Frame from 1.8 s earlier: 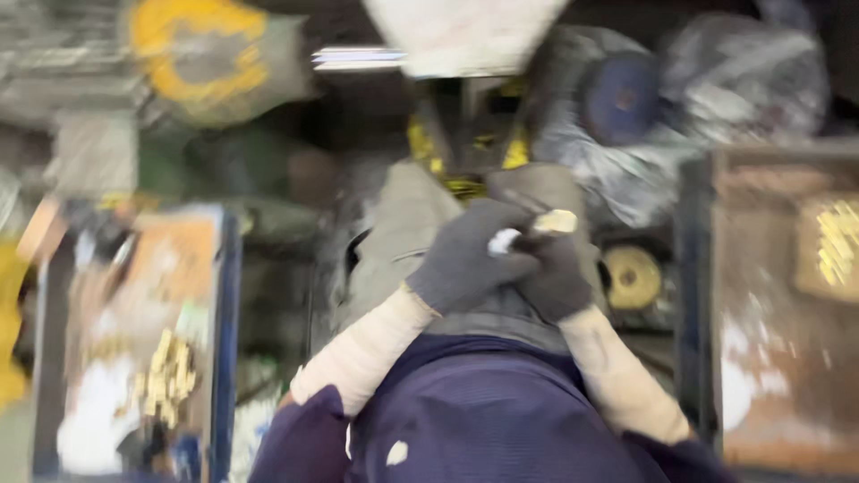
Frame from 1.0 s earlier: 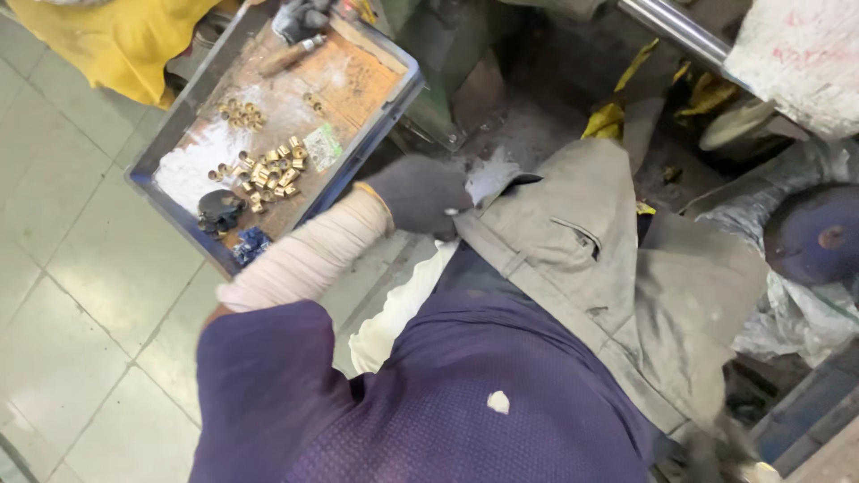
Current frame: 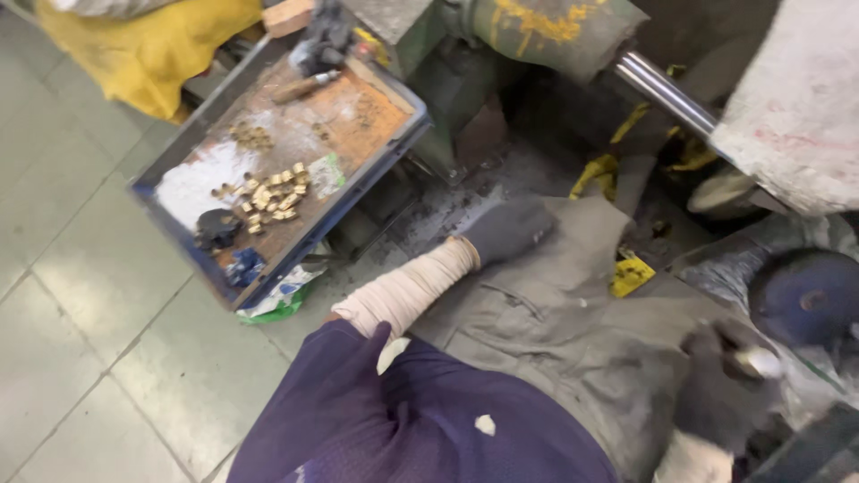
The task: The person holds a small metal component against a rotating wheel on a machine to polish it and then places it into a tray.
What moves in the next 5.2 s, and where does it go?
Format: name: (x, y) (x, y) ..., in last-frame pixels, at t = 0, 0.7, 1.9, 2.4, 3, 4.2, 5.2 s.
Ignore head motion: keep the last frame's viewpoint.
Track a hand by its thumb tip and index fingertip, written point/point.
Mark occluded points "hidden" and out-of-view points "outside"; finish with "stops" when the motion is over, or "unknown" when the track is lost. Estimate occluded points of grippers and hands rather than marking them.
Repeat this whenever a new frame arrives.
wooden-handled holder with brass tip: (752, 362) (707, 249) (708, 237) (703, 233) (724, 261) (732, 385) (750, 362)
crumpled grey-white rag: hidden (675, 240) hidden hidden (656, 238) (637, 315) (667, 203)
left hand: (549, 229)/(555, 222) (694, 226)/(697, 235) (695, 245)/(671, 219) (691, 244)/(668, 220) (669, 212)/(659, 231) (654, 303)/(679, 291) (692, 180)/(689, 182)
right hand: (691, 340)/(706, 333) (711, 252)/(715, 243) (722, 240)/(721, 246) (720, 236)/(717, 244) (713, 255)/(725, 248) (669, 369)/(678, 340) (718, 336)/(714, 325)

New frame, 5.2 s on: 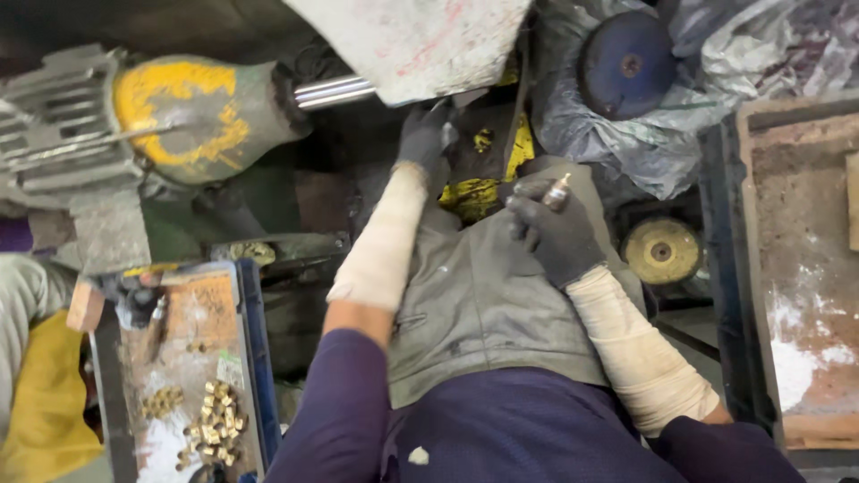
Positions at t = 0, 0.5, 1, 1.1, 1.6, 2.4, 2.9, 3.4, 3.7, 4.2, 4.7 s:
wooden-handled holder with brass tip: (554, 197) (549, 185) (505, 252) (512, 260) (485, 276) (780, 276) (810, 382) (841, 316) (591, 201) (515, 172) (552, 159)
crumpled grey-white rag: (447, 136) (445, 133) (453, 232) (455, 260) (435, 274) (406, 295) (419, 296) (465, 245) (515, 208) (487, 195) (483, 184)
left hand: (440, 108)/(442, 110) (442, 117)/(445, 104) (443, 221)/(454, 191) (450, 245)/(468, 224) (471, 267)/(479, 234) (372, 271)/(418, 283) (393, 268)/(429, 278) (454, 226)/(478, 218) (507, 173)/(527, 190) (485, 173)/(504, 180) (470, 163)/(475, 136)
right hand: (516, 205)/(513, 198) (516, 197)/(512, 189) (476, 248)/(484, 213) (469, 270)/(473, 241) (448, 282)/(458, 269) (750, 268)/(758, 270) (793, 386)/(803, 392) (772, 306)/(776, 311) (557, 217)/(561, 201) (506, 176)/(504, 163) (521, 179)/(519, 157)

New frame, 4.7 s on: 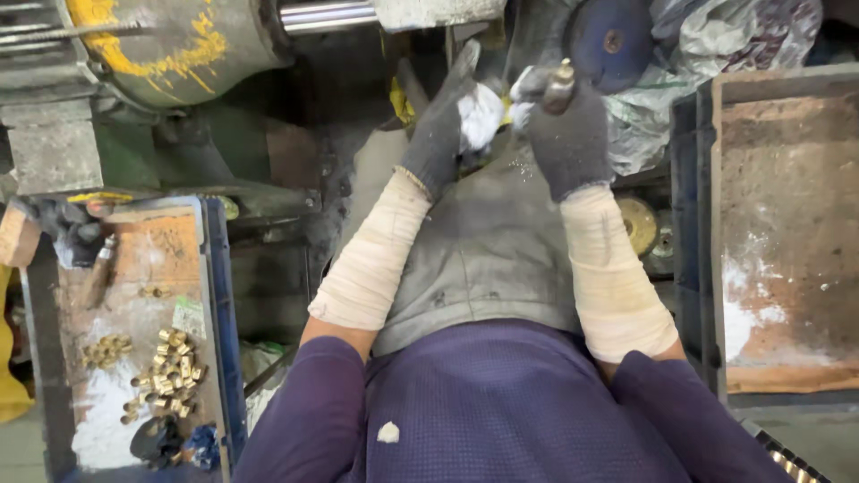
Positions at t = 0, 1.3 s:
wooden-handled holder with brass tip: (560, 86) (584, 140)
crumpled grey-white rag: (478, 118) (453, 145)
left hand: (466, 91)/(471, 62) (461, 149)/(467, 113)
right hand: (525, 108)/(523, 84) (558, 154)/(561, 137)

